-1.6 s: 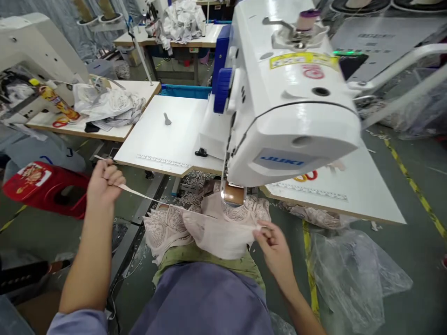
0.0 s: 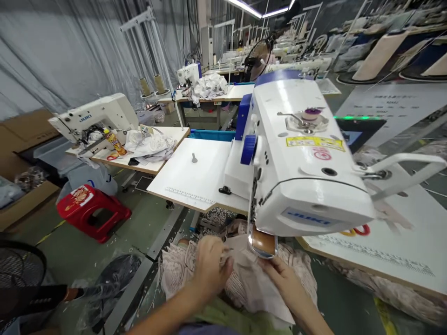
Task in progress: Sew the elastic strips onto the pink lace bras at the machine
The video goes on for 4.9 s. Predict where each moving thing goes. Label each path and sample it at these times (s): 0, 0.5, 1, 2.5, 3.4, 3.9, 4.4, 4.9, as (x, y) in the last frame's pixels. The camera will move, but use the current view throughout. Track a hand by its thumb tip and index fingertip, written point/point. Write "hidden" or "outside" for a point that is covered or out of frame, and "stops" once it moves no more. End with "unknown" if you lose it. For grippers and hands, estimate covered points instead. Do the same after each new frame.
pink lace bra with strap: (248, 276) (232, 261) (237, 265) (239, 260) (244, 254) (249, 255) (250, 263) (269, 275)
left hand: (246, 274)/(244, 264) (237, 260)/(236, 253) (249, 281)/(250, 285) (256, 274)/(256, 270) (263, 273)/(263, 267) (270, 277)/(268, 278) (270, 273)/(263, 273) (223, 262)/(241, 241)
right hand: (258, 259)/(252, 260) (244, 264)/(241, 267) (252, 289)/(252, 281) (259, 279)/(259, 283) (274, 282)/(271, 275) (269, 282)/(267, 276) (268, 276)/(265, 279) (292, 277)/(280, 270)

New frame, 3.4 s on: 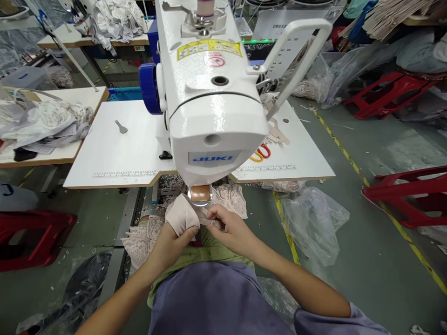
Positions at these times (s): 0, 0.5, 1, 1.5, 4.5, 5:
pink lace bra with strap: (184, 216) (187, 215) (189, 221) (201, 226) (196, 208) (201, 205)
left hand: (199, 225)/(201, 219) (204, 226)/(204, 227) (205, 222)/(201, 224) (155, 240)/(178, 206) (200, 210)/(197, 190) (201, 209)/(200, 186)

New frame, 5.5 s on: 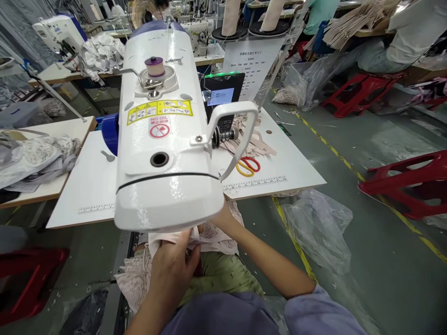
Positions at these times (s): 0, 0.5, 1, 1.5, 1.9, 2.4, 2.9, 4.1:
pink lace bra with strap: (183, 237) (180, 239) (213, 276) (191, 258) (189, 259) (199, 252) (189, 253) (181, 257)
red and yellow scissors: (244, 165) (244, 165) (244, 165) (244, 165) (244, 165) (244, 165) (253, 199) (202, 279)
left hand: (193, 245)/(188, 219) (198, 254)/(173, 227) (204, 305)/(213, 283) (191, 256)/(193, 272) (189, 263)/(195, 271) (190, 253)/(186, 268) (180, 255)/(182, 267) (176, 259)/(179, 270)

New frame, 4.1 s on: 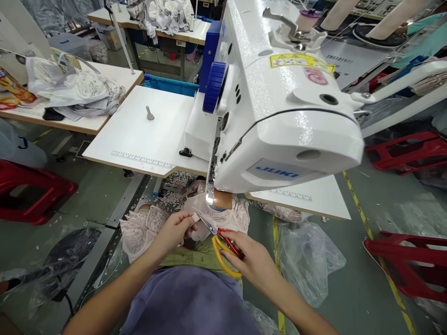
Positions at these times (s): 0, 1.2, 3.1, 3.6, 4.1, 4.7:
pink lace bra with strap: (203, 219) (205, 222) (202, 206) (201, 206) (200, 207) (204, 204)
red and yellow scissors: (220, 241) (243, 243) hidden hidden (280, 169) (280, 169)
left hand: (198, 218)/(197, 228) (194, 214)/(193, 225) (215, 223)/(215, 198) (214, 223)/(214, 200) (211, 221)/(212, 197) (213, 223)/(217, 198)
right hand: (225, 250)/(219, 236) (244, 241)/(241, 229) unknown

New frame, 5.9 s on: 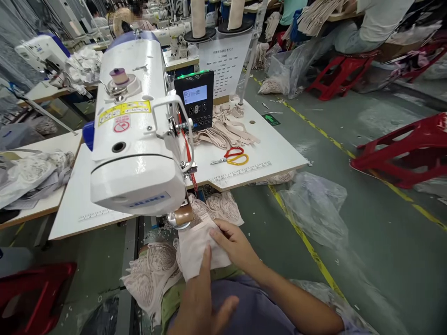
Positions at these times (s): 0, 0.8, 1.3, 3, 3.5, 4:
pink lace bra with strap: (201, 247) (214, 256) (205, 251) (230, 222) (212, 221) (212, 221)
pink lace bra: (152, 274) (152, 274) (152, 274) (152, 274) (141, 288) (207, 287)
right hand: (209, 229)/(207, 237) (207, 257)/(208, 263) (207, 270)/(203, 276) (250, 200)/(255, 194) (203, 226)/(205, 213) (219, 298)/(230, 298)

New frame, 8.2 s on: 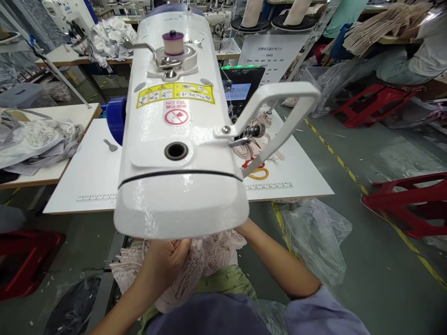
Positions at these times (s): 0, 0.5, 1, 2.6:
pink lace bra: (187, 272) (189, 267) (188, 259) (185, 261)
left hand: (189, 235)/(199, 232) (189, 237)/(196, 228) (183, 236)/(190, 230) (180, 232)/(188, 225)

